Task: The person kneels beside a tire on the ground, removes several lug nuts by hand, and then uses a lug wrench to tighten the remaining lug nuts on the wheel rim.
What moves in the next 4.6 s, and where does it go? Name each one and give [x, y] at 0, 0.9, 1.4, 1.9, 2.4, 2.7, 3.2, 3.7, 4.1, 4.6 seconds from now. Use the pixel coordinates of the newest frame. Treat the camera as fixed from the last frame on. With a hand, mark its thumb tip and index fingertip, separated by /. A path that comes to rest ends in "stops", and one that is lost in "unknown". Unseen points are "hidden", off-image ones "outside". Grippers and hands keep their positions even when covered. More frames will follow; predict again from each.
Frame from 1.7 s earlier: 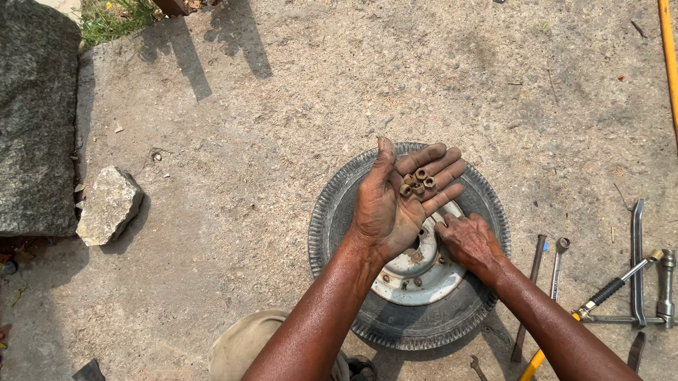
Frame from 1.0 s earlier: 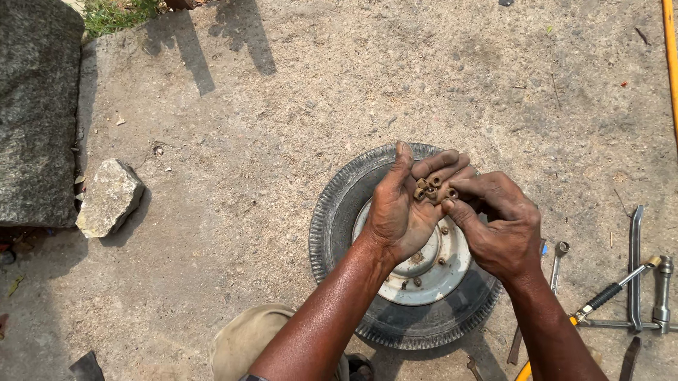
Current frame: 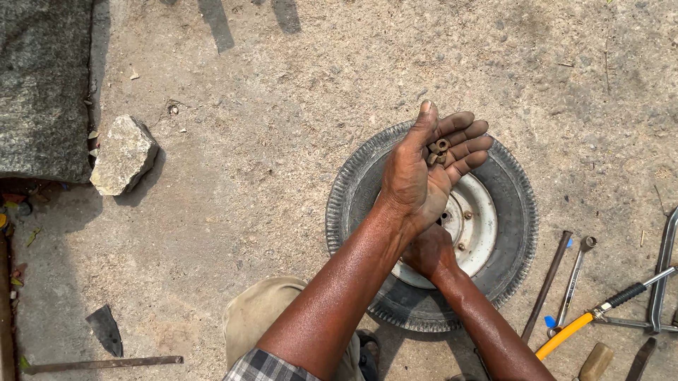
right hand: [398, 242]/[403, 232] [385, 237]/[391, 215] [386, 236]/[393, 218] [386, 240]/[394, 216] [384, 236]/[393, 217] [389, 236]/[394, 218] [391, 239]/[398, 223] stops

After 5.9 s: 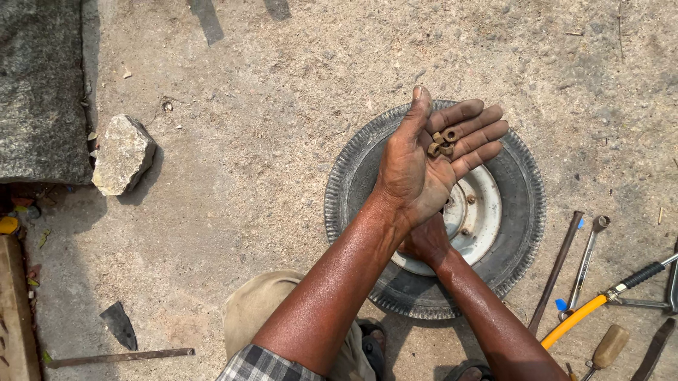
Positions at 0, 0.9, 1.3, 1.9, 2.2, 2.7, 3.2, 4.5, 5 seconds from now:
handful of rusty lug nuts: [442, 144] [445, 145] [445, 148] [468, 158] [460, 156] [419, 132] stops
rusty lug nut: hidden hidden hidden [477, 166] [475, 183] hidden hidden hidden hidden
left hand: [415, 96]/[478, 107] [410, 96]/[481, 108] [405, 99]/[480, 111] [408, 110]/[494, 118] [405, 105]/[486, 116] [391, 89]/[448, 95] [393, 85]/[447, 95] [398, 89]/[454, 98] [399, 87]/[453, 97]
right hand: [390, 232]/[394, 206] [383, 230]/[395, 216] [388, 223]/[397, 214] [468, 178]/[483, 157] [470, 195]/[485, 177] [425, 193]/[426, 183] [410, 196]/[414, 186] [380, 188]/[395, 150] [383, 193]/[399, 158]

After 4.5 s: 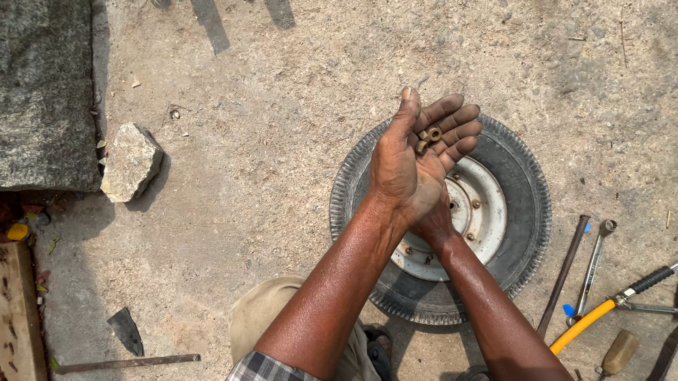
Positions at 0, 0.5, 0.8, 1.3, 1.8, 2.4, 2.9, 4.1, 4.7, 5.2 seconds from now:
right hand: [385, 193]/[399, 155] [387, 199]/[403, 163] [387, 200]/[404, 165] [388, 204]/[403, 173] [387, 203]/[399, 178] [388, 201]/[399, 177] [387, 203]/[401, 175] [386, 200]/[401, 169] [384, 200]/[402, 166] [383, 199]/[403, 162]

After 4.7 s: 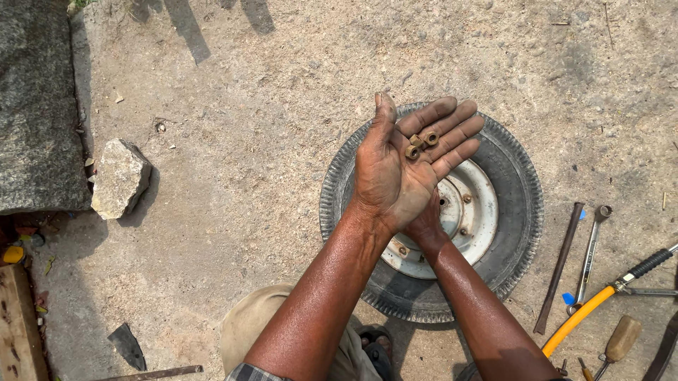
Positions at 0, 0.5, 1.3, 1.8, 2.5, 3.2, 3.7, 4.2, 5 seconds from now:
handful of rusty lug nuts: [421, 145] [420, 145] [452, 161] [429, 160] hidden hidden hidden hidden [453, 163]
rusty lug nut: hidden hidden hidden [532, 216] [460, 237] hidden hidden hidden hidden
left hand: [378, 102]/[450, 104] [379, 104]/[448, 105] [404, 113]/[483, 126] [395, 112]/[467, 120] [441, 121]/[449, 131] [451, 118]/[460, 127] [443, 115]/[450, 125] [444, 117]/[454, 129] [423, 111]/[469, 130]
right hand: [377, 199]/[393, 164] [375, 198]/[393, 160] [484, 175]/[503, 145] [541, 226]/[537, 201] [464, 237]/[460, 233] [472, 234]/[468, 231] [471, 233]/[476, 234] [461, 233]/[468, 228] [462, 233]/[464, 226]

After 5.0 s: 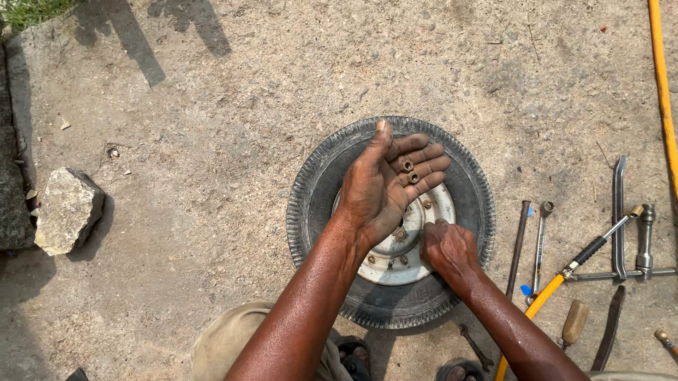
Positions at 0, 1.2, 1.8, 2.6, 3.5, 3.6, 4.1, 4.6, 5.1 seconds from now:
handful of rusty lug nuts: [410, 173] [387, 174] [388, 175] [389, 174] [396, 175] [399, 176] [402, 168] hidden hidden
left hand: [378, 126]/[422, 142] [366, 135]/[398, 147] [365, 135]/[400, 147] [367, 134]/[400, 145] [372, 134]/[407, 146] [375, 134]/[410, 146] [382, 133]/[419, 147] [373, 125]/[396, 134] [362, 136]/[382, 145]
right hand: [428, 237]/[429, 231] [414, 232]/[414, 232] [417, 235]/[417, 231] [418, 227]/[420, 231] [419, 232]/[422, 231] [419, 221]/[426, 218] [411, 199]/[419, 170] [432, 184]/[430, 176] [404, 187]/[402, 181]

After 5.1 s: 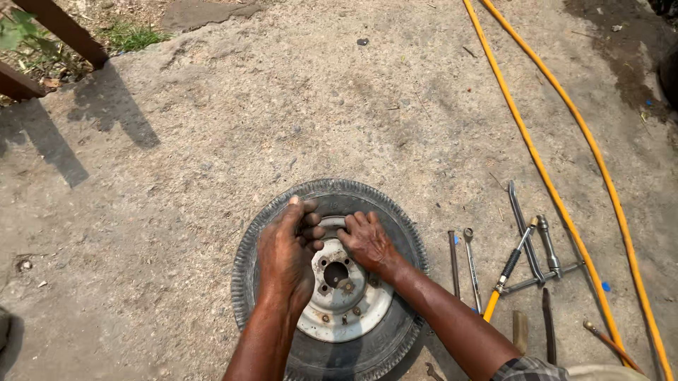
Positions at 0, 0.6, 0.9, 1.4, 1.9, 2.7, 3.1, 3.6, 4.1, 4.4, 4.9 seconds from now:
left hand: [294, 203]/[314, 207] [297, 203]/[317, 208] [301, 203]/[319, 207] [319, 197]/[334, 202] [323, 195]/[336, 200] [325, 194]/[336, 202] [336, 193]/[341, 201] [336, 189]/[342, 195] [336, 193]/[341, 197] [329, 197]/[338, 199] [323, 200]/[333, 201]
right hand: [347, 239]/[345, 234] [340, 240]/[344, 237] [340, 240]/[343, 235] [352, 238]/[356, 235] [356, 238]/[357, 237] [357, 236]/[360, 238] [362, 231]/[357, 231] [362, 231]/[353, 230] [358, 231]/[352, 230] [356, 231]/[353, 231] [350, 235]/[343, 237]

